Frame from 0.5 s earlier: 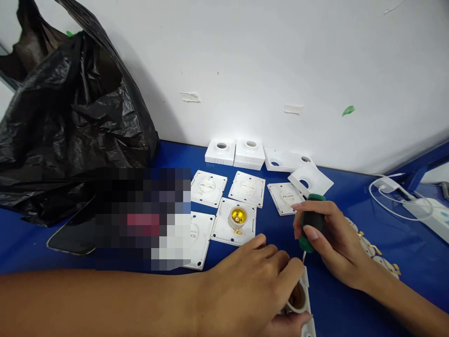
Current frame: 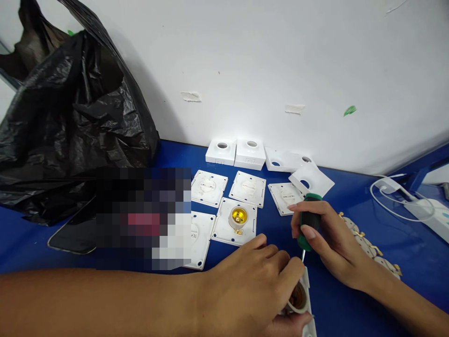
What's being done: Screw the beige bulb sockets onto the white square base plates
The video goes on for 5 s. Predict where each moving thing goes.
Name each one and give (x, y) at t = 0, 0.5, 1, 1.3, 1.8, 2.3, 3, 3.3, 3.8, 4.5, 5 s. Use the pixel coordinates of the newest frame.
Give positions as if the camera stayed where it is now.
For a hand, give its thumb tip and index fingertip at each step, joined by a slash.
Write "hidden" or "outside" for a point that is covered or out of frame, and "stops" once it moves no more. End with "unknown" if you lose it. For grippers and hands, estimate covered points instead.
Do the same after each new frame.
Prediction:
white square base plate: (304, 312) (304, 310) (305, 309) (305, 310) (306, 311) (306, 312) (306, 313) (306, 313) (307, 313) (310, 335) (310, 336)
right hand: (302, 228)/(289, 210) (299, 225)/(284, 212) (299, 225)/(283, 212) (293, 233)/(281, 211) (300, 225)/(284, 212) stops

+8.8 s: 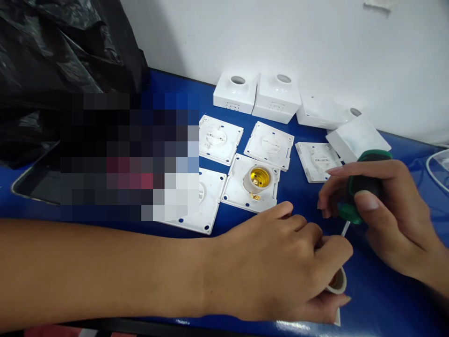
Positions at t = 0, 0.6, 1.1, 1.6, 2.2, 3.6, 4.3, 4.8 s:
green and black screwdriver: (356, 201) (356, 201) (356, 201) (356, 201) (356, 201) (358, 202) (363, 203) (367, 205)
beige bulb socket: (335, 279) (335, 279) (335, 279) (335, 280) (335, 279) (333, 278) (328, 276) (324, 275)
white square base plate: (337, 316) (337, 316) (337, 316) (337, 317) (337, 316) (337, 317) (336, 310) (332, 289)
left hand: (347, 298)/(324, 263) (346, 297)/(326, 262) (346, 297)/(326, 260) (349, 303)/(326, 263) (347, 300)/(324, 264) (346, 302)/(323, 264) (339, 300)/(317, 268) (341, 306)/(316, 266)
right hand: (350, 199)/(332, 176) (351, 199)/(331, 178) (349, 197)/(330, 176) (350, 198)/(330, 178) (347, 198)/(330, 176) (350, 200)/(332, 177) (356, 197)/(332, 178) (359, 200)/(332, 180)

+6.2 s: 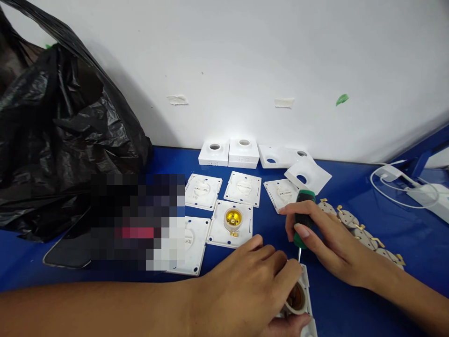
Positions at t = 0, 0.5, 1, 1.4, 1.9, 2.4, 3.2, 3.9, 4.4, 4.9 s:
green and black screwdriver: (302, 229) (321, 241) (378, 203) (383, 189) (350, 216) (361, 205) (383, 248) (390, 259) (375, 211) (377, 220)
white square base plate: (304, 308) (301, 305) (301, 302) (301, 304) (300, 304) (300, 304) (299, 298) stops
small dark screw: hidden hidden hidden hidden (369, 275) (346, 263) (298, 286) (305, 288) (319, 252) (306, 275)
left hand: (312, 328)/(288, 293) (310, 326)/(290, 287) (308, 323)/(289, 289) (309, 321)/(290, 293) (306, 316)/(289, 296) (308, 322)/(288, 292) (310, 328)/(289, 286) (308, 322)/(290, 288) stops
right hand: (293, 227)/(276, 213) (305, 248)/(305, 219) (340, 199)/(375, 168) (353, 184)/(360, 159) (332, 218)/(326, 204) (337, 205)/(342, 183) (343, 237)/(401, 217) (357, 246)/(408, 232) (341, 199)/(364, 182) (356, 205)/(388, 192)

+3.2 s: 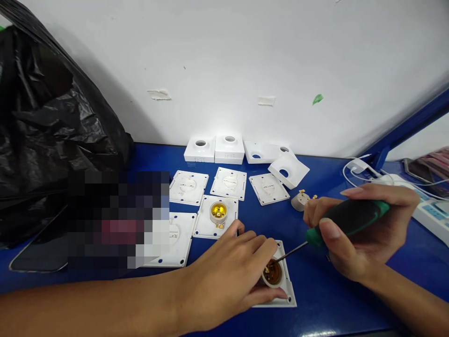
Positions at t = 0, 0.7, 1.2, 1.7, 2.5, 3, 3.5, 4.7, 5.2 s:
green and black screwdriver: (338, 225) (344, 234) (336, 196) (337, 203) (344, 274) (332, 258) (320, 243) hidden (327, 243)
beige bulb socket: (272, 273) (274, 274) (272, 273) (273, 272) (275, 274) (274, 274) (271, 260) stops
white square base plate: (279, 279) (280, 279) (279, 279) (279, 280) (280, 282) (279, 281) (277, 268) stops
small dark screw: (272, 264) (278, 266) (293, 236) (281, 256) hidden hidden hidden hidden hidden
left hand: (287, 304)/(269, 269) (285, 298)/(270, 271) (284, 295)/(268, 272) (286, 295)/(269, 274) (287, 294)/(272, 273) (287, 297)/(271, 274) (280, 282)/(265, 262) (278, 275)/(269, 264) (279, 276)/(269, 264)
right hand: (311, 220)/(349, 198) (321, 226)/(356, 210) (311, 188)/(328, 172) (322, 192)/(345, 179) (291, 264)/(310, 267) unknown

